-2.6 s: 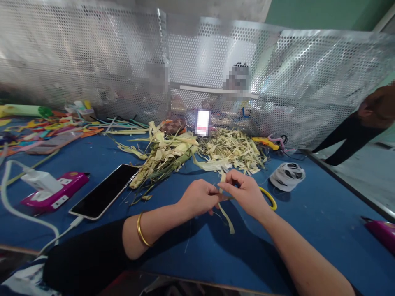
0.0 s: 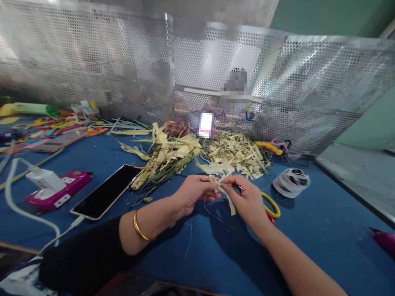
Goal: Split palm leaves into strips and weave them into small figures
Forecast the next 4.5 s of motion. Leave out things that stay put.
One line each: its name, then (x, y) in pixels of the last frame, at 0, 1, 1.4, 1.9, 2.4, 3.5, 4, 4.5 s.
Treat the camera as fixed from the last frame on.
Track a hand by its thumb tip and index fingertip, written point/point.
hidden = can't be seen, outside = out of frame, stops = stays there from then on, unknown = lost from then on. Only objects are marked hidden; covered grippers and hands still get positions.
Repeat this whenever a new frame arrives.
pale woven palm leaf strip: (220, 187) (222, 188) (222, 185) (221, 184) (221, 185) (228, 203) (227, 203) (223, 190)
left hand: (222, 186)/(222, 185) (226, 195)/(226, 195) (220, 185)/(220, 186) (223, 187)/(224, 190) (220, 189)/(222, 190) (225, 212)/(225, 218) (234, 211)/(227, 216) (228, 196)/(225, 203)
right hand: (226, 184)/(222, 184) (225, 186)/(230, 194) (226, 184)/(227, 184) (228, 179)/(225, 175) (223, 184)/(224, 189) (228, 182)/(229, 189) (222, 183)/(224, 190) (226, 180)/(229, 190)

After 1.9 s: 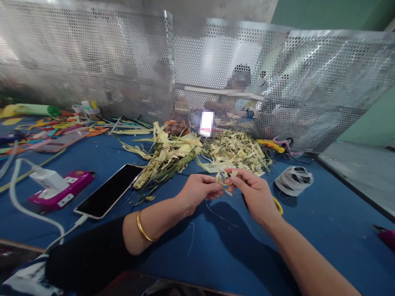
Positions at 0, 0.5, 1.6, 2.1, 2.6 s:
pale woven palm leaf strip: (223, 183) (223, 184) (231, 201) (229, 202) (225, 189)
left hand: (225, 186)/(226, 188) (222, 188)/(224, 188) (228, 210)/(228, 216) (237, 209)/(229, 214) (230, 194)/(227, 201)
right hand: (230, 177)/(227, 174) (225, 183)/(226, 188) (230, 181)/(231, 187) (224, 181)/(226, 188) (228, 179)/(231, 189)

